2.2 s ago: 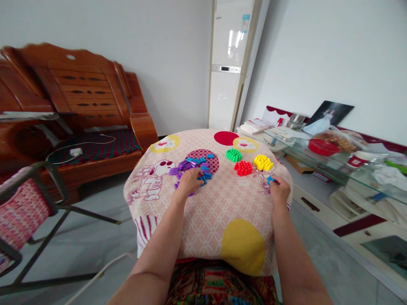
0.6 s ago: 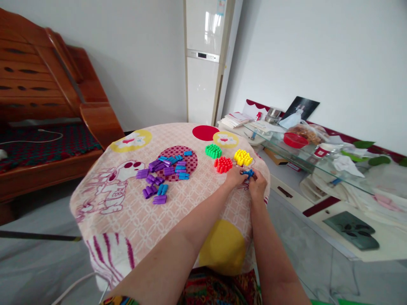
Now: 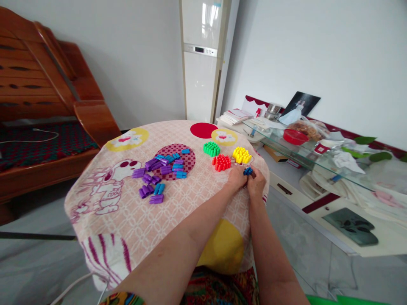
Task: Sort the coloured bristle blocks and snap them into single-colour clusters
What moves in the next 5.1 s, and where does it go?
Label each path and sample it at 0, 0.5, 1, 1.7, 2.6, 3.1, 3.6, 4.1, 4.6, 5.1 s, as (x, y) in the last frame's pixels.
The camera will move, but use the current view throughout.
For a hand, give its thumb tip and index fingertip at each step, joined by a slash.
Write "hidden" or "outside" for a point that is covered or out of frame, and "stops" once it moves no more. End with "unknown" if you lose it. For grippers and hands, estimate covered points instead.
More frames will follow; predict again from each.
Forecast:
blue bristle block: (159, 189) (159, 189) (160, 191) (211, 172) hidden hidden hidden hidden hidden hidden
blue bristle block: (177, 167) (177, 167) (177, 167) (177, 167) (177, 167) (177, 167) (182, 161) (227, 183) (232, 176) hidden
left hand: (246, 175)/(246, 175) (240, 176)/(241, 169) (166, 179)/(163, 179) (212, 175)/(214, 174) (244, 170)/(247, 168) (211, 157)/(215, 152) (186, 163)/(184, 160) (229, 177)/(230, 178) (234, 179)/(234, 177) (247, 165)/(243, 169)

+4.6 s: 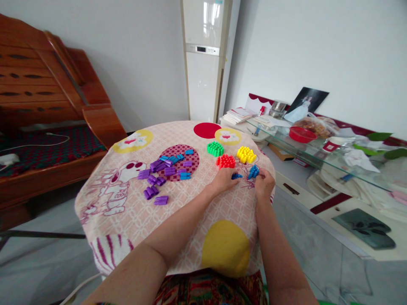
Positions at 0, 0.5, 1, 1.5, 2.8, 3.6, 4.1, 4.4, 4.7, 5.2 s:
blue bristle block: (179, 158) (179, 158) (179, 158) hidden (243, 177) hidden hidden hidden hidden hidden
blue bristle block: (189, 152) (189, 152) (189, 152) (189, 152) (189, 152) (189, 152) (196, 149) (202, 147) (231, 164) (242, 171)
left hand: (239, 180)/(238, 177) (252, 165)/(248, 169) (245, 165)/(248, 164) (183, 156)/(183, 155) (244, 180)/(246, 177) (244, 172)/(245, 169) (192, 152)/(194, 148) (204, 149)/(202, 146) (233, 166)/(234, 165) (243, 176)/(244, 168)

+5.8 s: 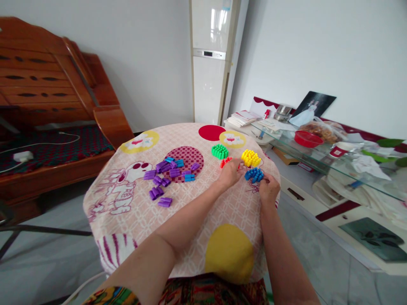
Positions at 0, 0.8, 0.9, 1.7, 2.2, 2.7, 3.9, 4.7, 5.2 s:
blue bristle block: (179, 163) (196, 161) (216, 164) hidden hidden hidden hidden hidden hidden
blue bristle block: (169, 159) (169, 159) (169, 159) (169, 159) (169, 159) (169, 159) (239, 183) hidden hidden
left hand: (238, 171)/(242, 163) (199, 164)/(200, 159) (216, 169)/(219, 163) (261, 181)/(265, 179) (258, 190)/(259, 192) (252, 182)/(254, 183) (238, 180)/(241, 178) (248, 182)/(250, 177) (247, 182)/(250, 174)

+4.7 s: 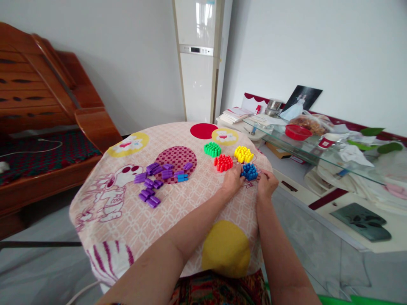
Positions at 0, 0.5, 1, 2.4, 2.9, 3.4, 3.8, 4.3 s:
blue bristle block: (182, 177) (182, 177) (182, 177) (231, 176) (244, 174) (239, 178) (241, 174) hidden
left hand: (242, 178)/(243, 173) (240, 178)/(243, 170) (240, 176)/(244, 169) (231, 178)/(233, 176) (243, 177)/(249, 175) (236, 179)/(239, 178) (241, 179)/(244, 175) (241, 179)/(244, 174)

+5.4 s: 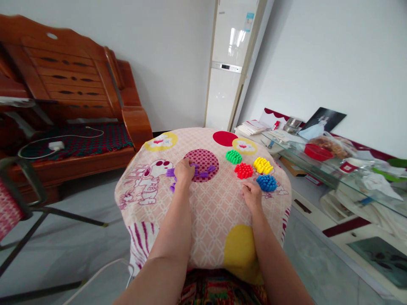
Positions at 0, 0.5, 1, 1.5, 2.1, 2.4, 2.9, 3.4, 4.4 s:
purple bristle block: (191, 164) (214, 174) (240, 185) (249, 186) stops
purple bristle block: hidden hidden hidden hidden hidden hidden (202, 165) (243, 185) hidden
left hand: (193, 166)/(193, 164) (197, 170)/(198, 167) (238, 184)/(238, 181) (184, 162)/(181, 156) (197, 167)/(200, 162) (195, 172)/(197, 170) (204, 169)/(205, 164) (244, 192)/(246, 184) (207, 167)/(208, 164)
right hand: (244, 186)/(239, 186) (245, 187)/(242, 185) (243, 185)/(241, 185) (253, 186)/(252, 185) (252, 186)/(251, 186) (251, 185)/(250, 186) (259, 183)/(253, 188) (257, 184)/(254, 193) (256, 183)/(251, 190)

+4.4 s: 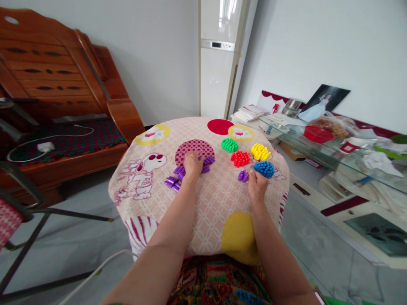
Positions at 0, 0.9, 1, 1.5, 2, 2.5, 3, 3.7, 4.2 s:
purple bristle block: (200, 158) (238, 169) (238, 170) (238, 171) (238, 171) (238, 171) hidden hidden hidden
purple bristle block: hidden (206, 161) (206, 161) (212, 161) (219, 161) (227, 172) (236, 175) stops
purple bristle block: (179, 170) (179, 170) (179, 170) (179, 170) (179, 170) (179, 170) (179, 170) (199, 167) (213, 164)
left hand: (202, 157)/(202, 154) (235, 173)/(239, 169) (235, 174)/(239, 169) (212, 159)/(213, 153) (220, 164)/(221, 160) (227, 178)/(229, 175) (236, 181)/(236, 172) (187, 166)/(185, 162) (212, 161)/(213, 158)

